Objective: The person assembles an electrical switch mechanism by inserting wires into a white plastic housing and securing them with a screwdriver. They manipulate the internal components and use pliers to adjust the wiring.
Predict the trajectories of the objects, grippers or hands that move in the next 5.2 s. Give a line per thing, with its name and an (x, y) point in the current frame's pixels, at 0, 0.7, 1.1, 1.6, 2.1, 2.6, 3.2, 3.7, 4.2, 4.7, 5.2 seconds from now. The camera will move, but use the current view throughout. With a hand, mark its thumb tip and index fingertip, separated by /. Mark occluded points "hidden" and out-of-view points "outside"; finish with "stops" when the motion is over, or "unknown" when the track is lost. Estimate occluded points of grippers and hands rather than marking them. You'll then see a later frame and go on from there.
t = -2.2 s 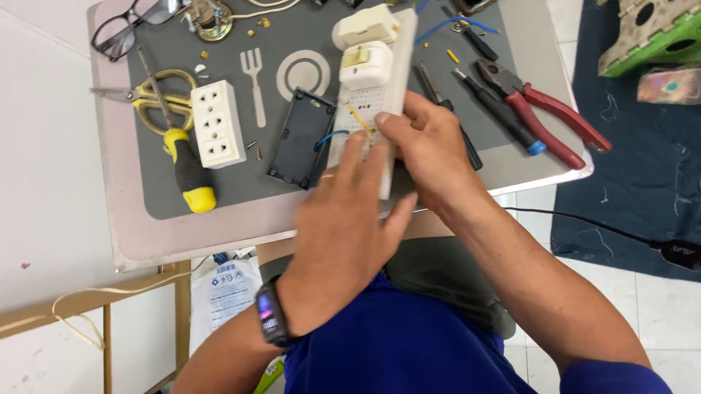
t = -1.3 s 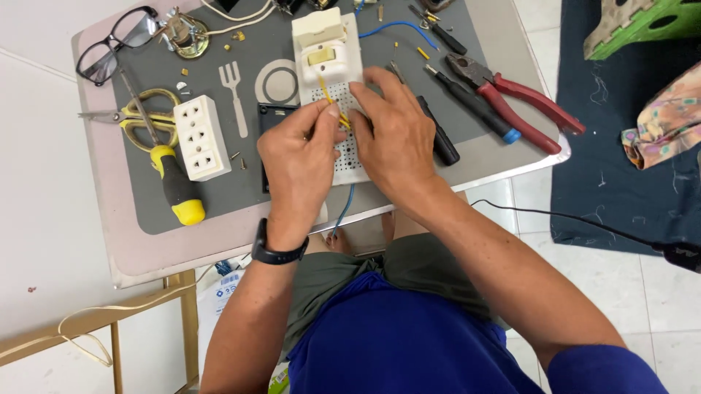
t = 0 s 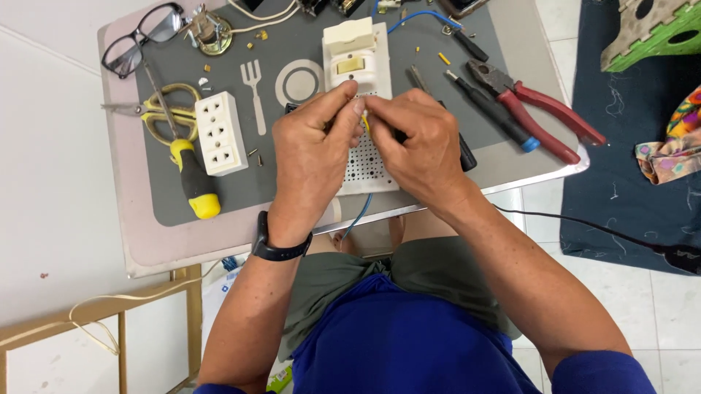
black socket base with brass contacts: (291, 108) (291, 108) (291, 108) (291, 108) (325, 130) (340, 118) (365, 106) (369, 120) (384, 110) (376, 128) (377, 125)
yellow wires: (365, 116) (354, 111) (351, 110) (369, 105) (350, 129) (353, 123) (355, 131) (371, 135) (382, 133) (377, 142) (379, 134)
left hand: (358, 104)/(354, 83) (344, 99)/(352, 100) (341, 98)/(354, 102) (282, 136)/(253, 131) (321, 152)/(305, 139) (315, 120)/(317, 90) (349, 135)/(348, 94) (376, 157)/(365, 125) (371, 145)/(374, 133) (365, 141)/(375, 125) (369, 136)/(372, 141)
right hand: (373, 112)/(361, 104) (366, 110)/(354, 110) (359, 112)/(350, 113) (370, 106)/(367, 117) (353, 129)/(350, 133) (359, 125)/(352, 136) (363, 130)/(352, 133) (386, 139)/(367, 140) (396, 136)/(375, 127) (388, 140)/(375, 133) (391, 137)/(385, 108)

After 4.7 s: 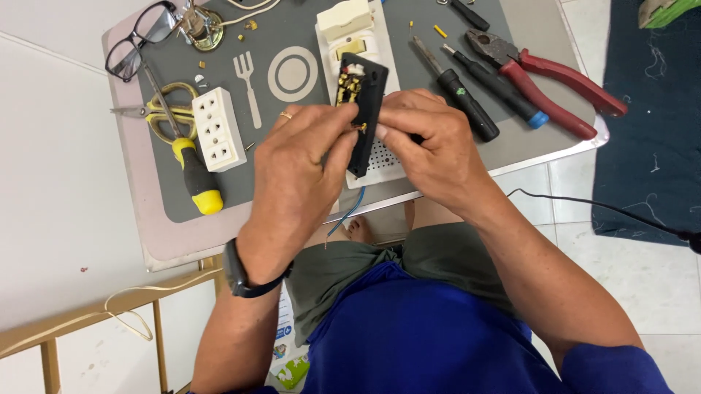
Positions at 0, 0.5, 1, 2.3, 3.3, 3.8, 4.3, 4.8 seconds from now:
black socket base with brass contacts: (359, 113) (363, 110) (370, 107) (386, 118) stops
yellow wires: (363, 128) (364, 119) (366, 119) (387, 91) (402, 103) (391, 107) stops
left hand: (349, 128)/(357, 110) (353, 122)/(356, 127) (352, 122)/(356, 118) (381, 95)/(390, 83) (398, 76)/(393, 78) (372, 98)/(362, 111) (370, 64)/(353, 135) (361, 86)/(371, 101)
right hand: (375, 125)/(360, 119) (376, 122)/(368, 91) (368, 117)/(366, 105) (389, 96)/(384, 97) (396, 106)/(396, 121) (393, 111)/(385, 108) (395, 101)/(392, 99) (395, 104)/(395, 103)

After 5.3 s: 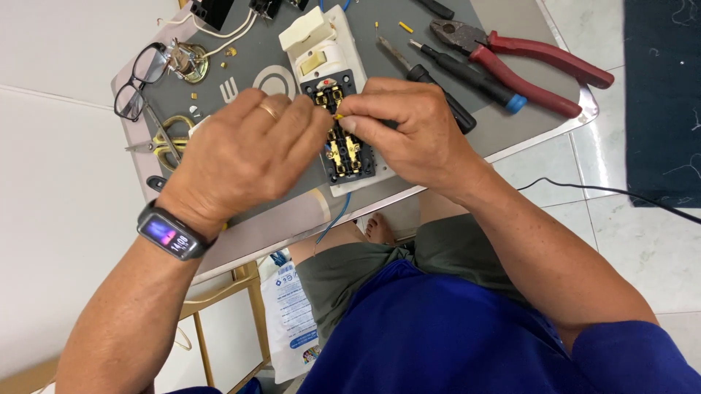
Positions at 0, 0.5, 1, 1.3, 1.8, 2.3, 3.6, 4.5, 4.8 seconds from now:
black socket base with brass contacts: (340, 127) (340, 127) (337, 126) (330, 112) (324, 116) (316, 106) (306, 96) (319, 84) (321, 85)
yellow wires: (337, 115) (337, 109) (338, 104) (336, 134) (325, 139) (310, 130) (311, 129) (335, 115) (338, 115)
left hand: (318, 112)/(321, 113) (334, 109)/(289, 139) (376, 169)/(307, 112) (336, 155)/(293, 115) (331, 153)/(300, 115) (320, 144)/(293, 105) (304, 133)/(299, 141) (314, 122)/(317, 138) (318, 120)/(317, 136)
right hand: (344, 114)/(339, 117) (344, 112)/(338, 114) (344, 106)/(332, 103) (336, 135)/(330, 131) (334, 131)/(325, 134) (308, 120)/(310, 123) (308, 122)/(314, 125) (329, 106)/(335, 106) (336, 110)/(333, 111)

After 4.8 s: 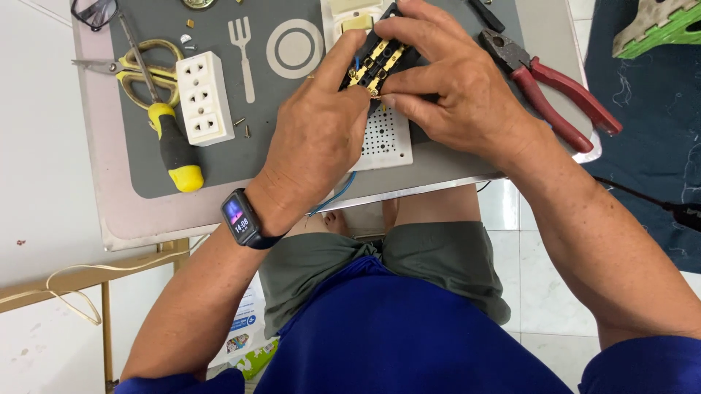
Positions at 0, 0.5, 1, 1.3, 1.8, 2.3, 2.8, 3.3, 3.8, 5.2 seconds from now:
black socket base with brass contacts: (375, 60) (377, 63) (381, 61) (381, 62) (390, 59) (393, 58) (381, 61) (384, 59) (389, 57) (388, 45)
yellow wires: (378, 96) (375, 95) (379, 92) (381, 90) (381, 90) (382, 91) (382, 92) (387, 84) (392, 76) (392, 76)
left hand: (358, 95)/(351, 112) (357, 92)/(364, 102) (362, 89)/(364, 100) (370, 84)/(364, 88) (377, 77)/(372, 88) (386, 81)/(386, 86) (377, 100)/(379, 85) (379, 92)/(391, 79) (385, 85)/(391, 87) (374, 70)/(377, 85)
right hand: (384, 90)/(379, 91) (379, 86)/(384, 84) (382, 79)/(389, 83) (397, 76)/(390, 81) (390, 82)/(395, 91) (391, 77)/(400, 84) (387, 83)/(396, 80) (390, 74)/(412, 82) (437, 54)/(442, 44) (456, 120)/(475, 97)

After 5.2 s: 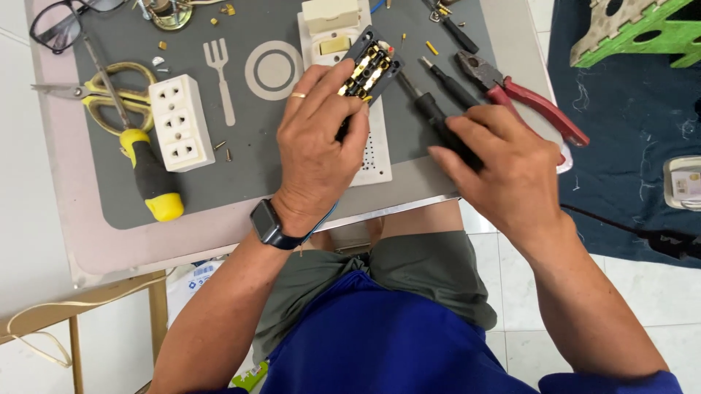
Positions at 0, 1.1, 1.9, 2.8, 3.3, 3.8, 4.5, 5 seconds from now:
black socket base with brass contacts: (365, 74) (361, 65) (358, 66) (355, 70) stops
black screwdriver with blue cap: (460, 96) (451, 124) (423, 105) (413, 108) (406, 104) stops
left hand: (353, 98)/(356, 112) (353, 100)/(354, 87) (351, 101)/(350, 100) (351, 106)/(352, 108) stops
right hand: (434, 142)/(450, 120) (479, 119)/(471, 114) (434, 98)/(431, 94) (412, 108)/(428, 102) (386, 111)/(423, 90) (384, 104)/(448, 87) (390, 115)/(446, 92) (397, 113)/(419, 83)

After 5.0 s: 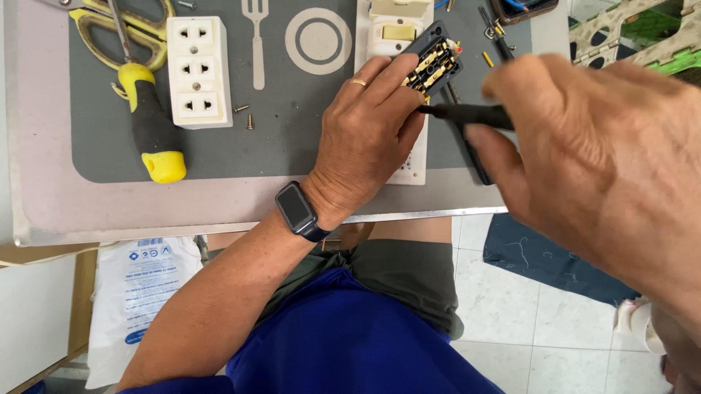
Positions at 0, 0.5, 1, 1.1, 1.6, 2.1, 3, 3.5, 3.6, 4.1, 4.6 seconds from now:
black socket base with brass contacts: (427, 68) (425, 68) (426, 67) (428, 67) (427, 67) (427, 68) (423, 85) (429, 86) (430, 85) (400, 96) (369, 101)
black screwdriver with blue cap: (489, 115) (477, 126) (478, 122) (482, 119) (483, 124) (480, 126) (608, 128) (576, 139) (606, 140) stops
yellow wires: (426, 100) (426, 100) (426, 100) (426, 100) (426, 100) (426, 100) (426, 100) (426, 100) (426, 100) (389, 113) (373, 118)
left hand: (410, 102)/(412, 108) (411, 104)/(410, 109) (410, 99)/(409, 109) (412, 102)/(411, 109) (411, 101)/(410, 109) (411, 100)/(409, 111) (414, 134)/(416, 63) (405, 122)/(407, 64) (406, 126)/(403, 60) (385, 136)/(362, 74) (377, 139)/(343, 62)
right hand: (472, 123)/(514, 99) (458, 131)/(516, 125) (455, 128)/(530, 135) (467, 132)/(527, 119) (470, 135)/(505, 100) (464, 131)/(514, 106) (576, 154)/(568, 138) (546, 145)/(548, 138) (554, 147)/(548, 136) (415, 129)/(437, 155) (438, 163)/(426, 141)

